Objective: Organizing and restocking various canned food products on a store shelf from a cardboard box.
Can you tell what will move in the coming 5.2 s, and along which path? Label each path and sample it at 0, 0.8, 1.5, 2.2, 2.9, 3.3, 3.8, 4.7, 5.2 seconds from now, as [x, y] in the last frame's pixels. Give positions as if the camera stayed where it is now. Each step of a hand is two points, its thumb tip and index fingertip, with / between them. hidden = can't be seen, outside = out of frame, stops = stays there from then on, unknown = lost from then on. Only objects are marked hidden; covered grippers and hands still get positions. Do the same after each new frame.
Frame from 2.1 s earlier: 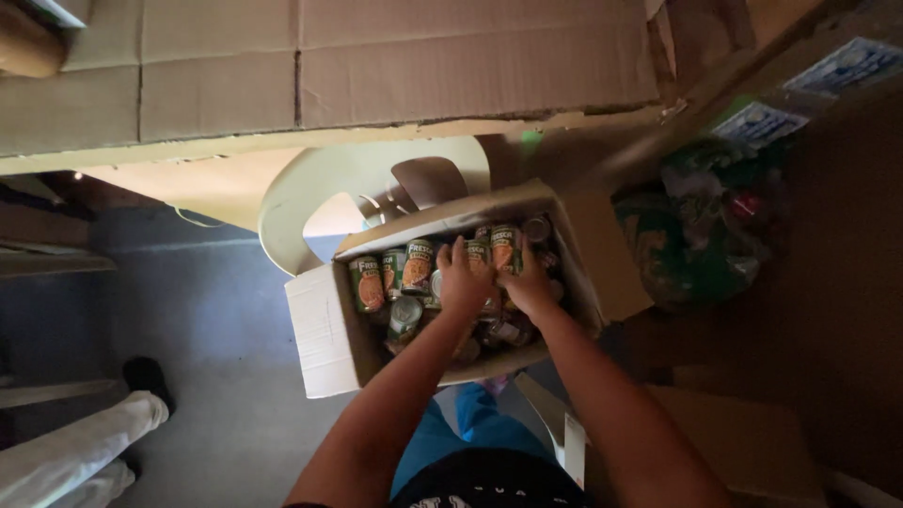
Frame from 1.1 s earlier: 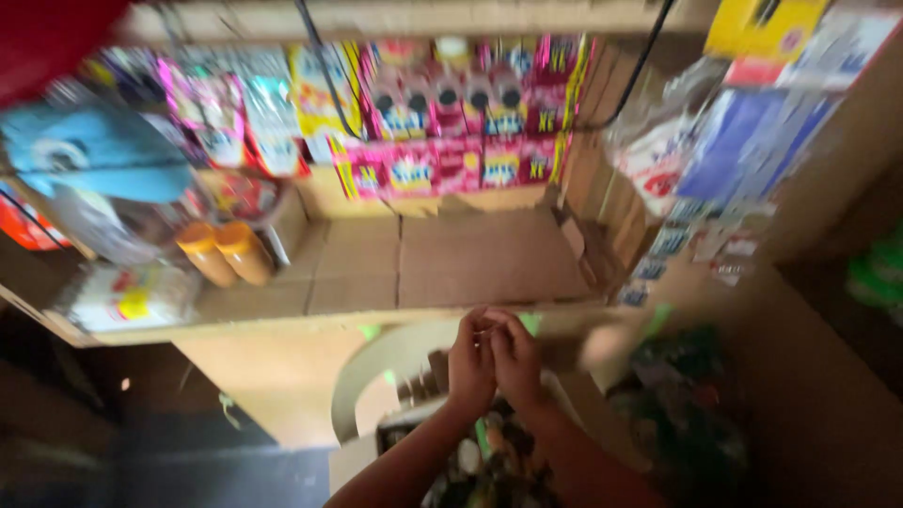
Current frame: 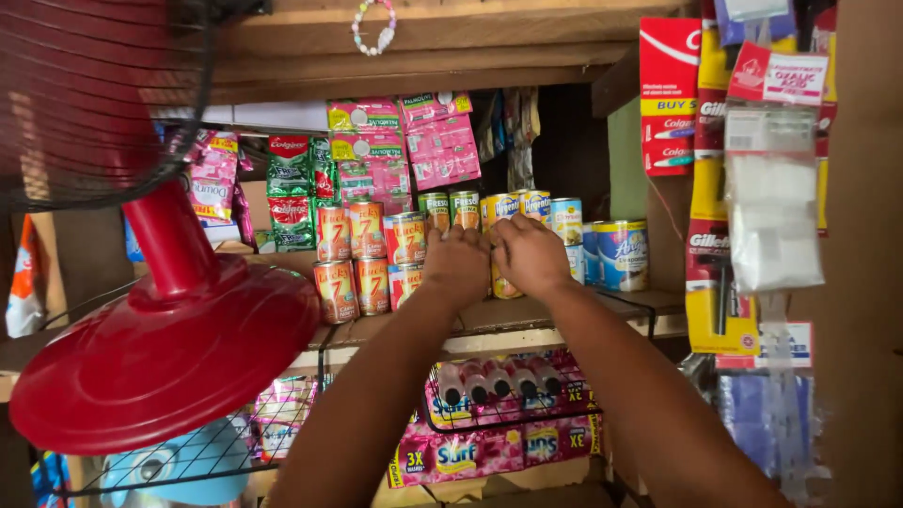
green Fresca tuna can: hidden hidden [474, 262] [476, 261] [524, 410] outside outside outside outside
green Fresca tuna can: [486, 247] [499, 241] [503, 244] [515, 258] [578, 407] outside outside hidden hidden
left hand: [479, 267]/[478, 246] [492, 237]/[486, 225] [467, 261]/[454, 232] [484, 229]/[466, 224] [539, 392]/[520, 369] outside outside outside [537, 415]/[537, 403]
right hand: [500, 245]/[499, 235] [494, 249]/[499, 209] [493, 268]/[523, 211] [519, 256]/[506, 230] [566, 426]/[574, 372] outside outside outside [541, 411]/[529, 388]

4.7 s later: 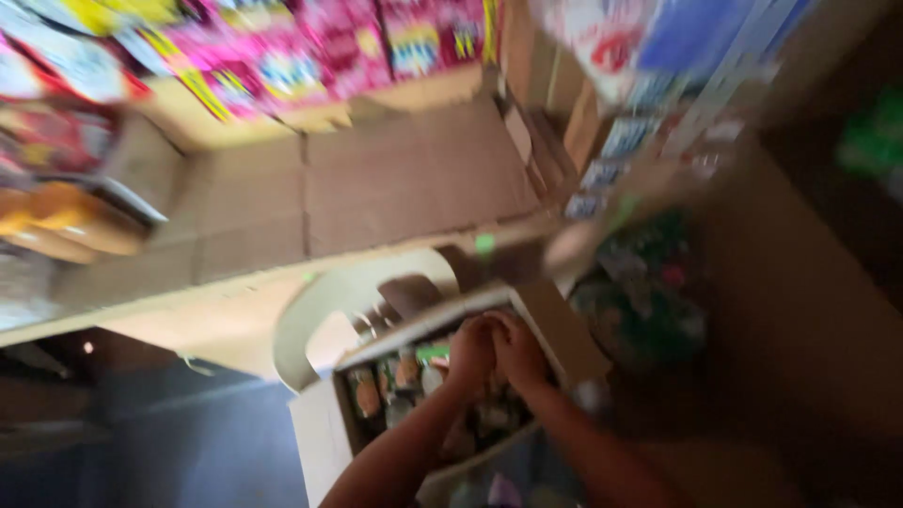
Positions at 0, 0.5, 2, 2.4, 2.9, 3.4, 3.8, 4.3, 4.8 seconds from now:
red and blue Lucky 7 can: hidden hidden hidden hidden hidden [538, 222] [511, 353] [507, 352] [498, 326]
red and blue Lucky 7 can: hidden hidden outside outside hidden [474, 317] [456, 389] [469, 352] [471, 318]
left hand: [493, 327]/[496, 320] [422, 132]/[420, 103] outside outside unknown
right hand: [494, 323]/[488, 314] [427, 127]/[390, 66] unknown

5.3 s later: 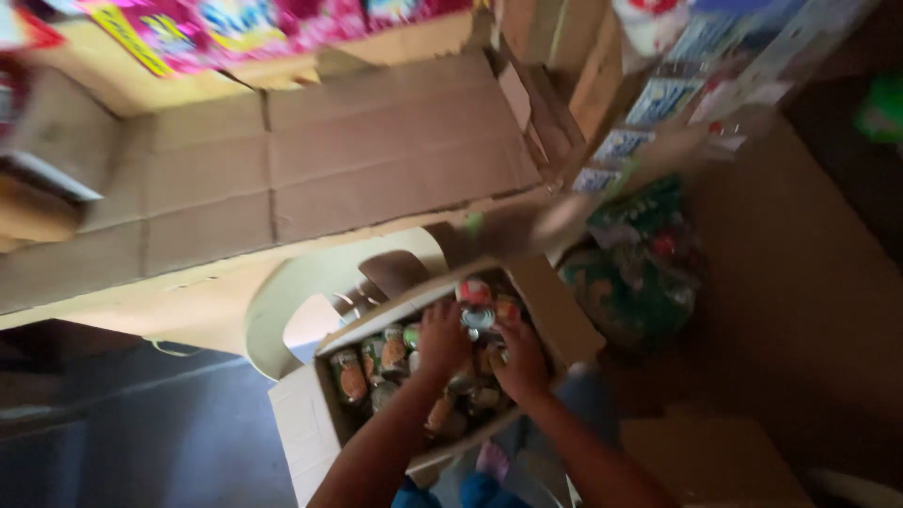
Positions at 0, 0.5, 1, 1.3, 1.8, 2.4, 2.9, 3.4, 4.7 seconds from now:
left hand: [468, 331]/[462, 305] [412, 237]/[412, 214] unknown
right hand: [492, 347]/[495, 324] [439, 234]/[431, 221] unknown

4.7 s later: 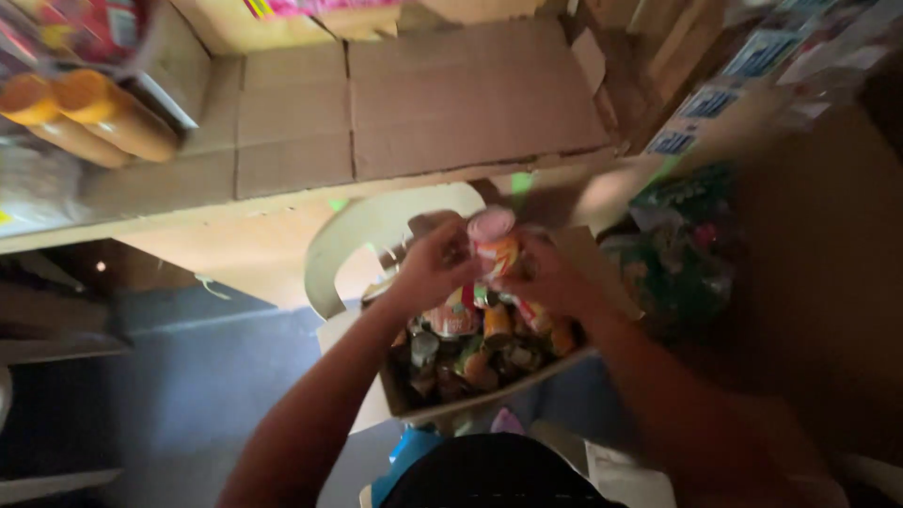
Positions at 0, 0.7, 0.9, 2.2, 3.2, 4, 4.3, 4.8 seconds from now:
bunch of orange Lucky 7 cans: [487, 265] [528, 309] [537, 302] hidden hidden hidden hidden [530, 311]
left hand: [486, 264]/[480, 239] [527, 303]/[511, 293] [532, 306]/[518, 292] outside outside unknown
right hand: [498, 284]/[493, 242] [528, 312]/[546, 276] [534, 304]/[559, 285] outside outside unknown

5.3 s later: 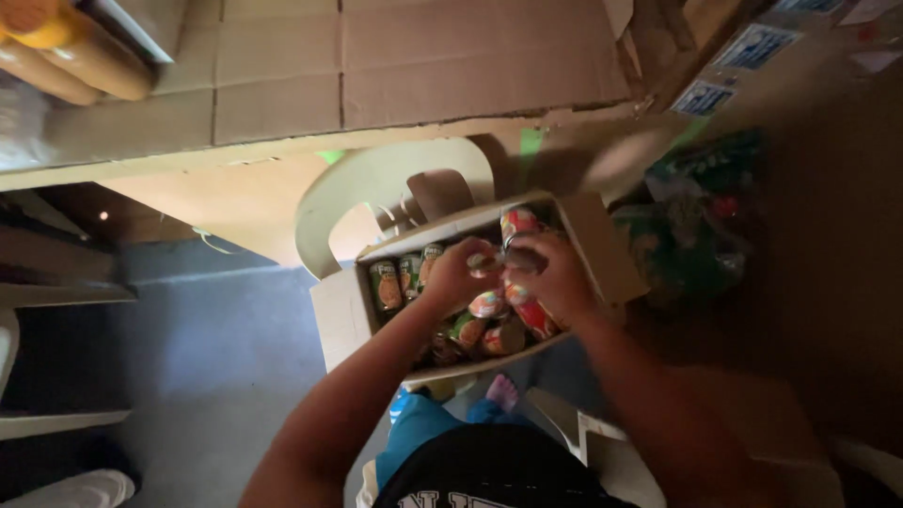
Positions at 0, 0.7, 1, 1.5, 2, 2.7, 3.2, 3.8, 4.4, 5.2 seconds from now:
orange Lucky 7 can: [485, 285] [441, 326] [434, 315] [428, 349] stops
orange Lucky 7 can: [521, 272] [463, 323] [457, 314] [455, 350] stops
left hand: [501, 281]/[488, 254] [447, 323]/[441, 305] [447, 299]/[443, 283] [416, 122]/[421, 92] unknown
right hand: [507, 274]/[515, 245] [455, 315]/[464, 299] [454, 293]/[462, 270] [413, 108]/[409, 78] unknown

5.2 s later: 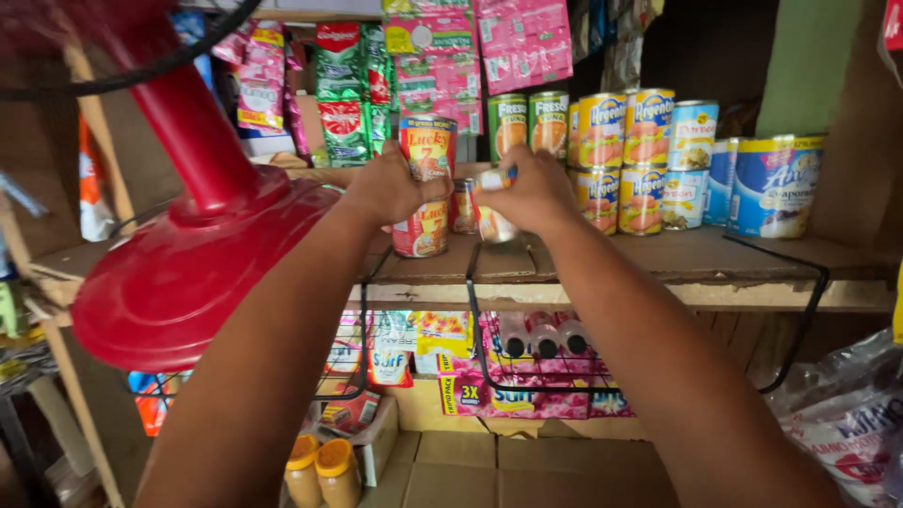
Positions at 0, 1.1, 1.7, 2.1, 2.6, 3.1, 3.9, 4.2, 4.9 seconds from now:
stacked pair of red Lucky 7 cans: [425, 186] hidden outside outside outside outside hidden hidden hidden
red and blue Lucky 7 can: [495, 205] [676, 359] outside outside outside hidden hidden hidden hidden
red and blue Lucky 7 can: [464, 206] [464, 206] [464, 206] [464, 206] [464, 206] [464, 206] [464, 206] [510, 219] [515, 214]
right hand: [479, 195]/[508, 163] [691, 375]/[701, 296] outside outside outside outside [536, 239]/[539, 195] [489, 225]/[523, 143] [499, 224]/[533, 169]

